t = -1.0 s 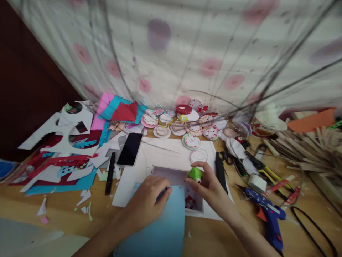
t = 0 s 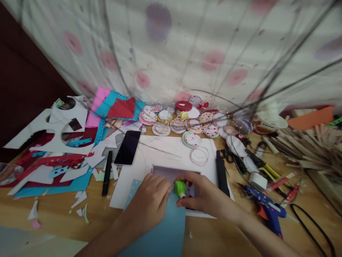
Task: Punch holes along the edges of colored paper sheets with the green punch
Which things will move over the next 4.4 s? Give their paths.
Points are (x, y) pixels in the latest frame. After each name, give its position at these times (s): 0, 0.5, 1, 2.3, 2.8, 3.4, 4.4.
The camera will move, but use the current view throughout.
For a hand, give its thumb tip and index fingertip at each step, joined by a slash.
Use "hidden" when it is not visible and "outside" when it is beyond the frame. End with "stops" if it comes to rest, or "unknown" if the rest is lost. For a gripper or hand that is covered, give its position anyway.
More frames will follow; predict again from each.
left hand: (167, 187)/(169, 197) (171, 188)/(172, 196) (183, 209)/(180, 175) (178, 215)/(180, 174) (170, 189)/(169, 193) (169, 186)/(170, 190) (182, 201)/(183, 173)
right hand: (177, 206)/(176, 187) (180, 210)/(177, 191) (180, 201)/(172, 192) (176, 205)/(169, 187) (179, 205)/(175, 193) (180, 197)/(177, 188) (181, 195)/(173, 184)

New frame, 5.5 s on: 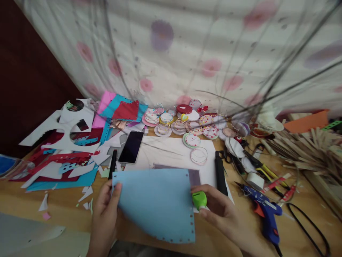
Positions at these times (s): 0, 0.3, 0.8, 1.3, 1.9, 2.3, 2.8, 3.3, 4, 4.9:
small green paper punch: (200, 201) (200, 203) (176, 203) (162, 190) (167, 193) (169, 194) (168, 190) (168, 193) (167, 192) (171, 190)
light blue paper sheet with punched edges: (169, 221) (173, 223) (182, 229) (180, 225) (178, 222) (176, 222) (176, 221) (176, 222) (175, 224) (178, 223)
right hand: (197, 208)/(191, 194) (196, 213)/(192, 197) (175, 227)/(171, 195) (185, 198)/(185, 200) (180, 191)/(177, 197) (178, 189)/(177, 193) (181, 191)/(179, 191) (181, 192)/(177, 197) (181, 192)/(176, 197) (169, 209)/(163, 185)

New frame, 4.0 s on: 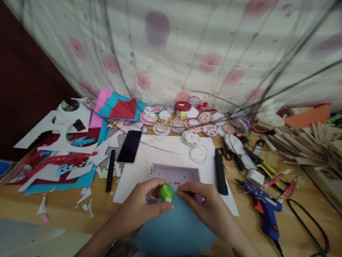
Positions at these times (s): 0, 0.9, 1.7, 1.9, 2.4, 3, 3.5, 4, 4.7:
small green paper punch: (166, 193) (170, 191) (164, 186) (168, 183) (182, 195) (235, 187) (198, 198) (192, 180) (177, 183)
light blue paper sheet with punched edges: (174, 226) (178, 225) (182, 221) (180, 219) (174, 228) (183, 224) (181, 219) stops
left hand: (173, 205)/(173, 190) (171, 199)/(175, 186) (167, 196)/(171, 175) (171, 190)/(173, 174) (184, 209)/(180, 178) (166, 196)/(165, 197) (172, 195)/(170, 196) (165, 194)/(162, 205) (167, 190)/(165, 203)
right hand: (180, 193)/(175, 198) (168, 211)/(162, 186) (192, 192)/(194, 197) (193, 190)/(196, 198) (188, 199)/(180, 183) (226, 190)/(232, 178) (195, 202)/(195, 192) (190, 189)/(183, 169) (175, 199)/(171, 182)

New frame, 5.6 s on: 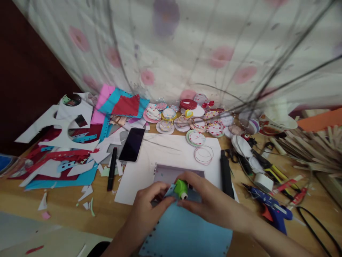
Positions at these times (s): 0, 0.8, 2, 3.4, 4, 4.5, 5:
small green paper punch: (181, 188) (179, 190) (178, 187) (182, 176) (197, 178) (191, 186) (216, 198)
light blue paper sheet with punched edges: (187, 228) (191, 231) (184, 226) (177, 225) (170, 224) (171, 229) (168, 207)
left hand: (172, 196)/(171, 196) (171, 200)/(172, 191) (170, 198)/(169, 184) (165, 194)/(167, 188) (149, 195)/(150, 193) (150, 197)/(151, 196) (143, 188)/(140, 185)
right hand: (180, 203)/(176, 190) (179, 209)/(175, 194) (176, 202)/(174, 192) (179, 182)/(177, 185) (194, 183)/(192, 182) (188, 189)/(184, 187) (216, 212)/(204, 196)

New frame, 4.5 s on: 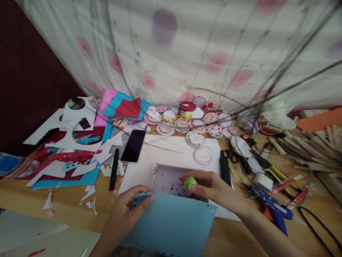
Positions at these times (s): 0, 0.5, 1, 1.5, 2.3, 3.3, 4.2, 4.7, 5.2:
small green paper punch: (190, 184) (214, 195) (198, 214) (160, 201) (147, 199) (172, 191) (174, 191) (175, 192) (171, 193)
light blue paper sheet with punched edges: (171, 226) (168, 204) (181, 224) (186, 225) (179, 241) (180, 219) (180, 216) (180, 220) (179, 220)
left hand: (151, 195)/(152, 194) (144, 186)/(142, 184) (178, 223)/(171, 196) (157, 195)/(163, 189) (152, 195)/(151, 203) (180, 202)/(175, 189) (178, 199)/(176, 183) (181, 201)/(180, 182) (176, 200)/(175, 186)
right hand: (186, 186)/(183, 185) (213, 207)/(202, 193) (194, 229)/(189, 210) (207, 207)/(195, 190) (193, 202)/(199, 214) (190, 192)/(193, 202) (188, 188)/(191, 199) (190, 190)/(191, 201) (186, 190)/(186, 201)

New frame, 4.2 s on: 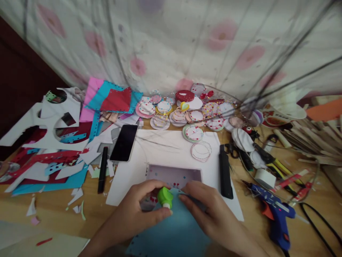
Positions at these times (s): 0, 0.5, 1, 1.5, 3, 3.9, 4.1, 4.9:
small green paper punch: (165, 198) (166, 200) (162, 200) (168, 196) (165, 188) (169, 196) stops
light blue paper sheet with punched edges: (171, 231) (170, 235) (170, 233) (178, 235) (175, 231) stops
left hand: (170, 209)/(168, 187) (173, 213)/(173, 188) (167, 208)/(167, 190) (169, 204)/(175, 193) (165, 190)/(168, 179) (176, 213)/(175, 189) stops
right hand: (181, 195)/(185, 208) (183, 198)/(185, 211) (179, 197)/(179, 209) (167, 220)/(161, 188) (189, 194)/(200, 211) (185, 193)/(188, 206) (185, 193)/(188, 206) (185, 194)/(184, 203)

